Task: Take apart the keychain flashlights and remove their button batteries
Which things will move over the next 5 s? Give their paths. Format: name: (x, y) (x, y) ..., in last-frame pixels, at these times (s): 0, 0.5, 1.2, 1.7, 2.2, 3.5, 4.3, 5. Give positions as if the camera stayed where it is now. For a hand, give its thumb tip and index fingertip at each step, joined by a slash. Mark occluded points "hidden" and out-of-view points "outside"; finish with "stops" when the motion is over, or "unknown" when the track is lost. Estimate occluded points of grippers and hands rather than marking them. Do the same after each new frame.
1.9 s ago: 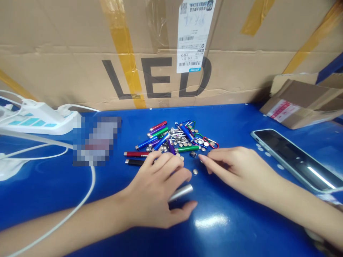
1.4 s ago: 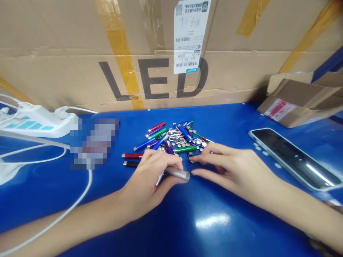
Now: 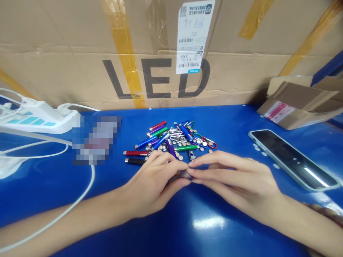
silver flashlight body: (181, 175) (180, 170) (181, 182) (189, 195) (184, 184) (184, 187) (180, 176) (180, 182)
silver flashlight end cap: (192, 157) (192, 157) (194, 180) (195, 194) (196, 182) hidden (193, 162) (190, 165)
left hand: (185, 178)/(190, 175) (182, 172)/(184, 174) (186, 183)/(187, 182) (191, 197)/(181, 202) (191, 186)/(189, 187) (188, 187)/(189, 187) (184, 177)/(186, 177) (188, 181)/(189, 179)
right hand: (202, 178)/(191, 180) (200, 162)/(197, 152) (196, 174)/(197, 183) (196, 190)/(207, 211) (195, 184)/(207, 202) (186, 161)/(179, 145) (195, 166)/(201, 173) (193, 166)/(191, 164)

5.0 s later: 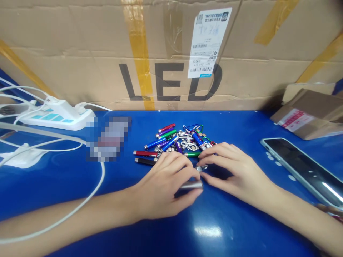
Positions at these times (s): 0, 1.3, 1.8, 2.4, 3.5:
silver flashlight body: (190, 186) (177, 166) (186, 176) (188, 177) (183, 181)
silver flashlight end cap: (200, 168) (188, 184) (206, 175) (218, 178) (211, 166)
white charging cable: (83, 204) (83, 204) (83, 204) (83, 204) outside
left hand: (198, 185)/(199, 182) (185, 164)/(186, 160) (192, 177)/(196, 175) (193, 177)/(194, 176) outside/(210, 256)
right hand: (203, 170)/(200, 168) (194, 192)/(185, 175) (201, 179)/(201, 179) (209, 181)/(215, 177) (203, 174)/(214, 167)

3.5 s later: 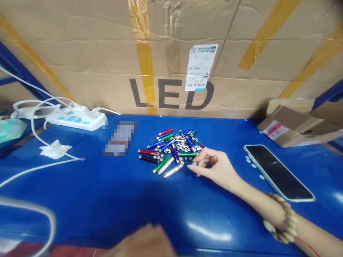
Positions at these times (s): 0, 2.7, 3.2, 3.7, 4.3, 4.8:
white charging cable: (21, 173) (31, 189) stops
right hand: (188, 168)/(197, 164) (189, 170)/(197, 165) (189, 171)/(197, 165) (188, 171)/(195, 166) (189, 172)/(193, 167) (191, 169)/(193, 170)

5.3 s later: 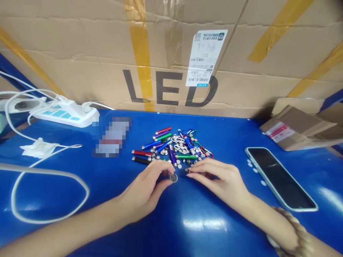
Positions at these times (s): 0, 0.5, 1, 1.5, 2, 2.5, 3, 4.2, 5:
silver flashlight body: (170, 176) (175, 180) (166, 175) (169, 182) (170, 185) (164, 182) (170, 187) (172, 196) (177, 204)
silver flashlight end cap: (188, 171) hidden hidden hidden hidden hidden (183, 185) (181, 195) (182, 203)
left hand: (167, 176)/(173, 174) (170, 183)/(176, 179) (170, 179)/(173, 179) (176, 185)/(181, 186) (175, 186)/(180, 194) (173, 181)/(178, 185) (178, 190)/(183, 191) (177, 198)/(181, 204) (176, 203)/(177, 209)
right hand: (192, 176)/(189, 175) (183, 177)/(178, 166) (186, 173)/(183, 172) (192, 177)/(187, 175) (184, 193)/(174, 192) (192, 173)/(188, 172) (188, 183)/(186, 186) (181, 194)/(183, 197) (178, 202)/(188, 219)

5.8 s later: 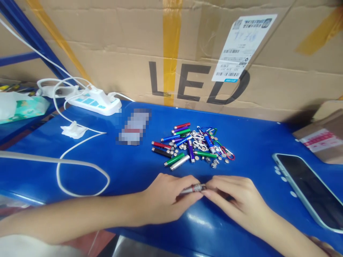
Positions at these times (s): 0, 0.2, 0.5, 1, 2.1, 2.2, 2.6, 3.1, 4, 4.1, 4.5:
silver flashlight body: (189, 190) (188, 189) (189, 193) (196, 210) (192, 199) (193, 197) (203, 213) (195, 191) (179, 173) (178, 173) (177, 170)
silver flashlight end cap: (202, 187) (201, 185) (201, 192) (205, 211) (202, 197) (202, 194) (210, 218) (203, 191) (183, 165) (182, 164) (180, 163)
silver carabiner clip: hidden hidden hidden hidden hidden hidden hidden hidden (199, 169) (197, 175) (199, 179)
green flashlight body: (206, 154) (206, 154) (206, 154) (206, 154) (211, 160) (210, 162) (210, 161) (212, 157) (207, 158) stops
left hand: (199, 193)/(198, 193) (198, 191)/(198, 192) (194, 197)/(194, 202) (195, 212)/(197, 215) (196, 203)/(196, 207) (197, 198)/(198, 203) (205, 216)/(205, 216) (199, 193)/(202, 195) (196, 173)/(186, 182) (196, 172)/(184, 180) (191, 170)/(178, 179)
right hand: (204, 189)/(207, 199) (207, 186)/(206, 192) (208, 177)/(206, 181) (205, 166)/(204, 147) (213, 161)/(213, 160) (215, 161)/(212, 159) (214, 162)/(211, 160) (215, 160)/(217, 159) (207, 171)/(205, 169) (203, 176)/(200, 174) (204, 178)/(197, 173)

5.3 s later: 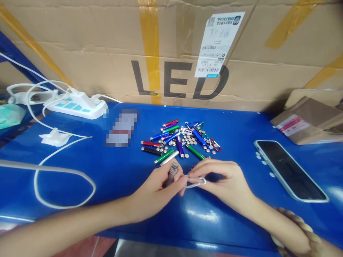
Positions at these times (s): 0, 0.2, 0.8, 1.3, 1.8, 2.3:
silver flashlight body: (171, 173) (168, 167) (173, 175) (174, 176) (176, 177) (177, 185)
silver flashlight end cap: (175, 167) (171, 161) (178, 171) (179, 175) (180, 174) (185, 183)
silver carabiner clip: (195, 183) (188, 175) (187, 182) (190, 181) (189, 170) (186, 175)
left hand: (186, 174)/(174, 182) (181, 166)/(170, 177) (181, 174)/(176, 184) (180, 175)/(178, 185) (185, 183)/(175, 188) (180, 187)/(172, 191)
right hand: (191, 179)/(190, 179) (190, 182)/(181, 169) (187, 187)/(182, 177) (187, 180)/(183, 179) (193, 174)/(188, 173) (190, 178)/(186, 173)

